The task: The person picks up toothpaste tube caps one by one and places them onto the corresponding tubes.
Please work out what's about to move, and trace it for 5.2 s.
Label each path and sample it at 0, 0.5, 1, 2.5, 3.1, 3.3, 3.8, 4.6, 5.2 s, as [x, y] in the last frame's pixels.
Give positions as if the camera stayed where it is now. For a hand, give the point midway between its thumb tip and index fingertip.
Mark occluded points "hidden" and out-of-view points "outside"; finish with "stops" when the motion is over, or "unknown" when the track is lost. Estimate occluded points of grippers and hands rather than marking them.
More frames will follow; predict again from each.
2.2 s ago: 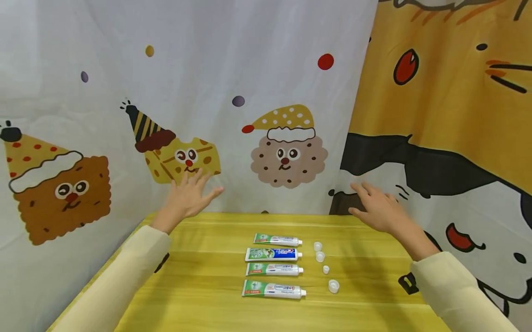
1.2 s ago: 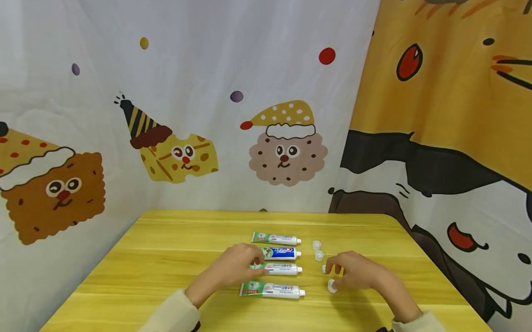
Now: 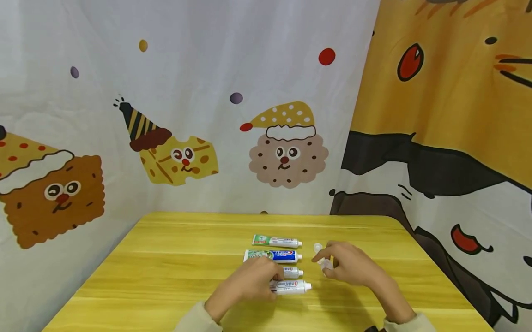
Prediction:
large green and white toothpaste tube: [279, 288] [278, 276] [277, 270] [279, 266] stops
large white toothpaste cap: [327, 265] [319, 248] [319, 247] [309, 254] stops
left hand: [280, 293] [278, 283] [278, 276] [280, 273] stops
right hand: [321, 271] [315, 251] [318, 247] [312, 257] stops

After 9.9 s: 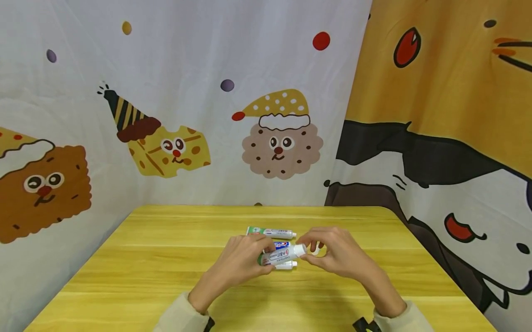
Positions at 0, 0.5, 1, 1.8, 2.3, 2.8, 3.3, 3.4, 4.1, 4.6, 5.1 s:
large green and white toothpaste tube: [275, 256] [276, 258] [274, 272] [271, 286] [266, 286] stops
large white toothpaste cap: [301, 250] [302, 253] [299, 270] [296, 286] stops
medium green and white toothpaste tube: [283, 266] [283, 266] [283, 266] [283, 266] [283, 266] [283, 266] [280, 264] [280, 264] [281, 258] [280, 245] [273, 246]
small white toothpaste cap: [320, 264] [320, 264] [320, 264] [320, 264] [320, 264] [320, 264] [320, 262] [321, 262] [322, 252] [321, 234] [312, 234]
left hand: [275, 262] [276, 263] [272, 279] [266, 291] [275, 282] [282, 262] [281, 268] [281, 268] [285, 260] [288, 249] [284, 250]
right hand: [300, 254] [297, 259] [294, 274] [292, 290] [296, 277] [318, 251] [319, 263] [319, 264] [320, 256] [316, 239] [311, 239]

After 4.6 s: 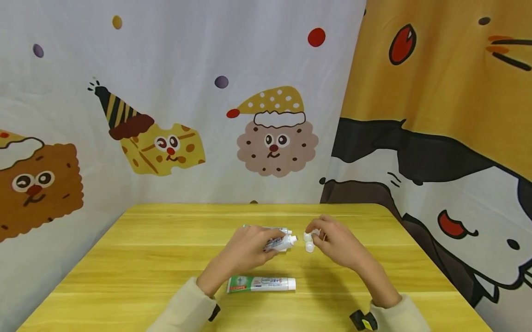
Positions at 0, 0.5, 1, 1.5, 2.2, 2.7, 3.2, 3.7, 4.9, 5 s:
small white toothpaste cap: [316, 232] [308, 233] [304, 232] [297, 238] [295, 241] stops
right hand: [311, 237] [306, 237] [304, 236] [299, 240] [296, 244] [295, 245] [297, 245] [297, 240] [297, 246] [297, 245]

